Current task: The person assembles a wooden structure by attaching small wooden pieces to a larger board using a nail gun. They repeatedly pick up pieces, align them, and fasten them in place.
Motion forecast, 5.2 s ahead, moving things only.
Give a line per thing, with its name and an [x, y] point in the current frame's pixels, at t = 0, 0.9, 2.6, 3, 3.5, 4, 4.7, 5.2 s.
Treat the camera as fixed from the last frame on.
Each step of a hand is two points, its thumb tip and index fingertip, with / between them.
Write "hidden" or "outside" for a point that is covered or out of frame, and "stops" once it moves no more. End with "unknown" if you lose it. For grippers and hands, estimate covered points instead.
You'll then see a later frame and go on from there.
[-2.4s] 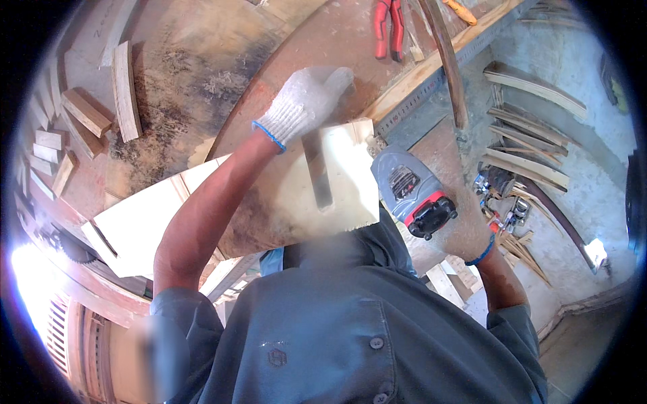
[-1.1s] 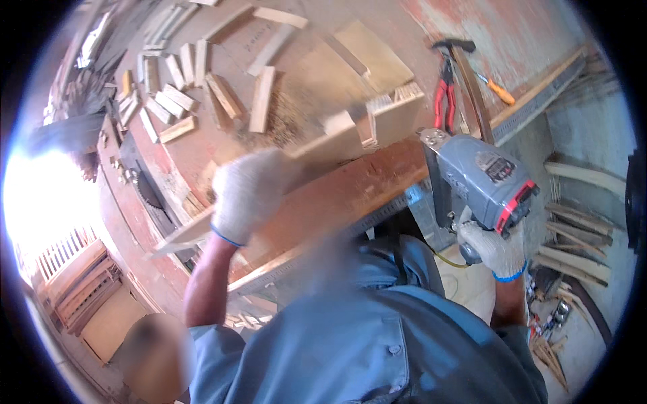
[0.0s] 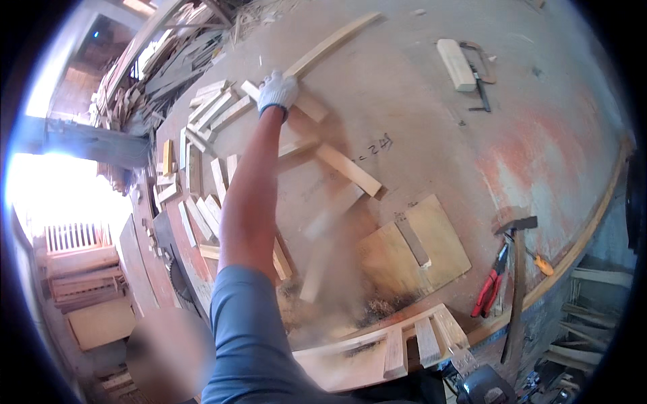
gray and red nail gun: [485, 386] [492, 365] [503, 344] [499, 356] [490, 359] [487, 363] [486, 359] [485, 358]
slotted plywood board: [349, 359] [349, 359] [316, 349] [311, 354] [336, 348] [331, 348] stops
long curved wooden strip: [330, 44] [302, 162] [315, 374] [299, 376] [332, 373] [329, 372] stops
left hand: [298, 79]/[286, 75] [278, 205]/[270, 187] [325, 382]/[325, 364] [323, 385]/[322, 367] [319, 385]/[318, 366] [323, 385]/[316, 364] [324, 379]/[306, 371] [323, 380]/[303, 374]
right hand: [462, 354]/[471, 337] [468, 375]/[475, 360] [482, 357]/[478, 364] [477, 365]/[472, 373] [465, 371]/[465, 365] [460, 373]/[458, 374] [458, 370]/[456, 370] [456, 370]/[454, 369]

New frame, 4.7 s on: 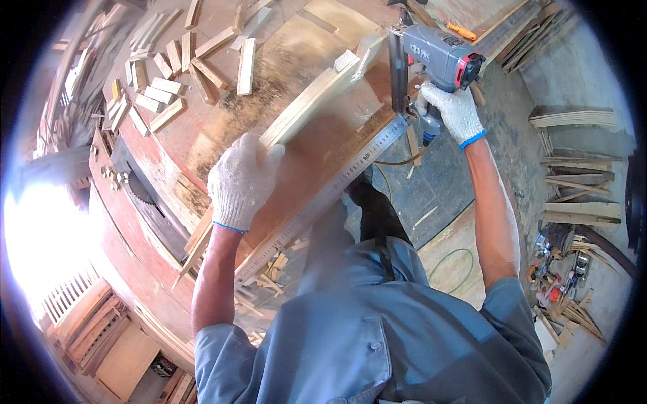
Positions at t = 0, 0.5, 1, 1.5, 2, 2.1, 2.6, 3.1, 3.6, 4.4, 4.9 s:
gray and red nail gun: [437, 59] [436, 61] [428, 42] [370, 84] [281, 187] [271, 193] [270, 190] [269, 188] [252, 153] [259, 170] [273, 197]
slotted plywood board: [278, 143] [278, 144] [270, 136] [298, 236] [338, 258] [335, 256] [342, 269] [337, 268] [328, 220] stops
long curved wooden strip: [273, 133] [272, 133] [257, 120] hidden hidden hidden hidden hidden hidden hidden hidden
left hand: [277, 148]/[256, 153] [277, 149]/[254, 158] [259, 137]/[237, 150] [253, 257]/[267, 261] [291, 258]/[304, 259] [288, 256]/[305, 258] [296, 285]/[303, 274] [314, 325]/[318, 313] [293, 263]/[302, 254] [294, 260]/[306, 259] [290, 253]/[300, 250]
right hand: [422, 89]/[423, 96] [420, 91]/[421, 98] [419, 70]/[416, 76] [397, 129]/[377, 119] [316, 210]/[306, 197] [301, 210]/[293, 200] [299, 203]/[290, 194] [301, 202]/[298, 195] [282, 172]/[289, 162] [287, 187]/[291, 180] [302, 217]/[301, 206]

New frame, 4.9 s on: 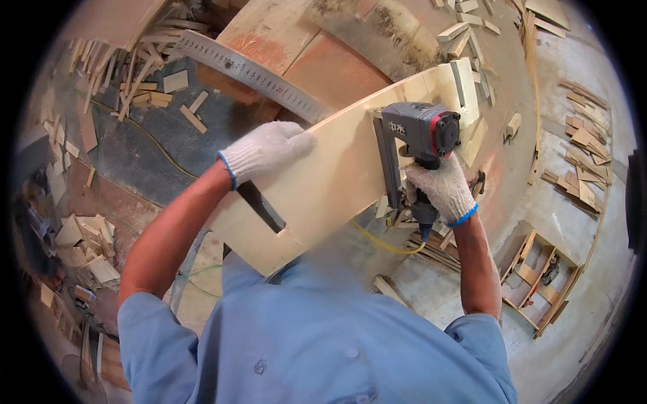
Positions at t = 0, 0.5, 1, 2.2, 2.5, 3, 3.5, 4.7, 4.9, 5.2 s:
gray and red nail gun: [418, 131] [398, 153] [359, 174] [416, 216] [457, 223] [450, 199] [453, 202] [455, 221] [424, 246] [397, 254]
slotted plywood board: [339, 167] [340, 167] [358, 146] [367, 148] [411, 157] [419, 157] stops
short wooden block: [453, 32] [453, 32] [453, 32] [453, 32] [453, 32] [453, 32] [466, 70] [364, 111] [375, 125] [386, 156]
left hand: [309, 142]/[293, 147] [290, 171]/[277, 171] [294, 170]/[282, 174] [297, 178]/[289, 172] [397, 157]/[386, 156] [451, 84]/[444, 71] [461, 72]/[456, 70] [362, 82]/[357, 84] [370, 97]/[366, 100] [388, 125]/[382, 129]
right hand: [407, 167]/[406, 159] [386, 190]/[388, 187] [354, 217]/[356, 202] [397, 239]/[398, 235] [439, 236]/[439, 234] [439, 211]/[432, 215] [444, 213]/[438, 214] [440, 223]/[437, 222] [409, 250]/[408, 245] [383, 263]/[381, 254]

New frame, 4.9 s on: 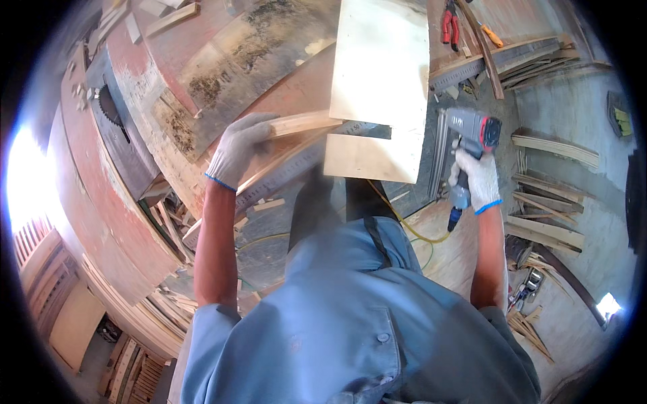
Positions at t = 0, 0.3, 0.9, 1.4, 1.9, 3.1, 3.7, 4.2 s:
gray and red nail gun: [469, 131] [454, 163] [452, 163] [448, 170] [445, 170] [452, 169] [455, 137] [435, 126]
short wooden block: [301, 123] [338, 124] [349, 120] [347, 117] [353, 122] stops
left hand: [267, 127]/[276, 121] [303, 114]/[312, 112] [310, 96]/[329, 97] [321, 103]/[332, 97] [333, 106]/[338, 108] [334, 103]/[340, 109] stops
right hand: [457, 152]/[455, 145] [447, 186]/[440, 178] [446, 187]/[439, 177] [444, 191]/[434, 185] [441, 194]/[430, 187] [446, 194]/[438, 185] [451, 177]/[444, 160] [431, 165]/[426, 150]

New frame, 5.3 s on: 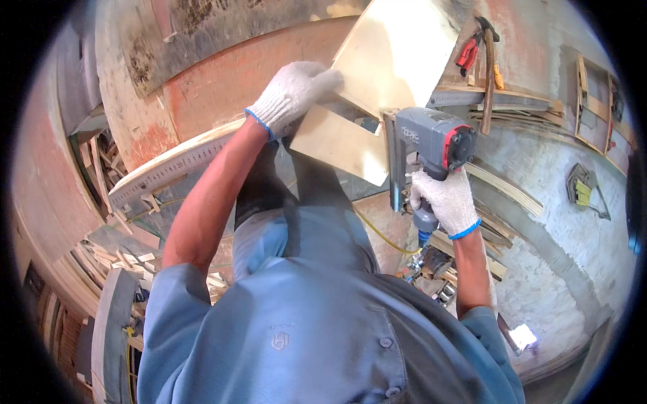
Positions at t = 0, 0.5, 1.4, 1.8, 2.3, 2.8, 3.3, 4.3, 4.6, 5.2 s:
gray and red nail gun: [433, 139] [417, 127] [408, 120] [402, 127] [441, 104] [433, 108] [437, 109] [442, 103] [447, 97] [446, 174]
slotted plywood board: [399, 56] [401, 49] [408, 41] stops
short pale wooden block: hidden hidden hidden hidden hidden hidden hidden outside [273, 10] [292, 82]
left hand: [338, 76]/[323, 90] [339, 79]/[326, 90] [324, 57]/[319, 65] [315, 60]/[312, 64] [345, 69]/[333, 71] outside outside outside [219, 48]/[228, 37] [223, 70]/[234, 77]
right hand: [414, 176]/[412, 163] [401, 166]/[401, 157] [397, 163]/[399, 159] [397, 166]/[399, 157] [429, 134]/[431, 137] [424, 137]/[426, 134] [428, 138]/[427, 140] [433, 130]/[435, 142] [437, 124]/[438, 131] [433, 193]/[431, 188]

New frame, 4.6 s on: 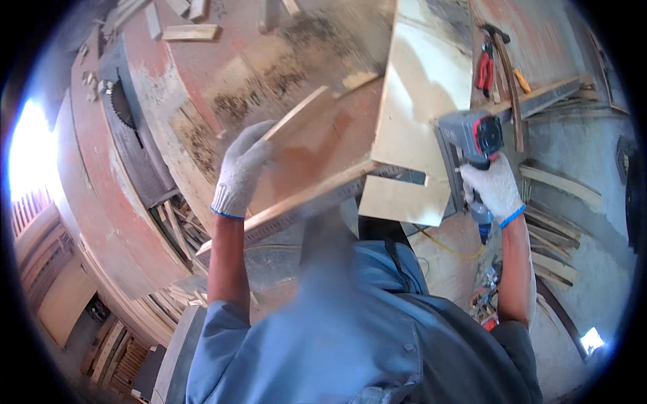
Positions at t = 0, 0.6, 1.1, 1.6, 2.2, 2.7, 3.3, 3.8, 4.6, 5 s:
gray and red nail gun: [468, 137] [486, 205] [460, 213] [460, 213] [451, 210] [450, 213] [451, 213] [451, 211] [448, 229] [437, 219]
short pale wooden block: [296, 117] [327, 175] [340, 183] [381, 176] [368, 165] [366, 164] [375, 165] [375, 165] [369, 167] [367, 165]
left hand: [267, 141]/[271, 126] [275, 160]/[286, 161] [286, 163]/[297, 166] [341, 159]/[349, 161] [340, 167]/[340, 160] [338, 173]/[344, 163] [345, 173]/[346, 166] [342, 169]/[344, 165] [335, 170]/[343, 166] [342, 171]/[349, 164]
right hand: [463, 168]/[466, 173] [475, 226]/[474, 222] [456, 236]/[447, 233] [459, 237]/[447, 241] [450, 240]/[438, 232] [447, 241]/[441, 230] [446, 239]/[444, 232] [447, 238]/[443, 227] [432, 273]/[441, 249] [425, 259]/[431, 237]

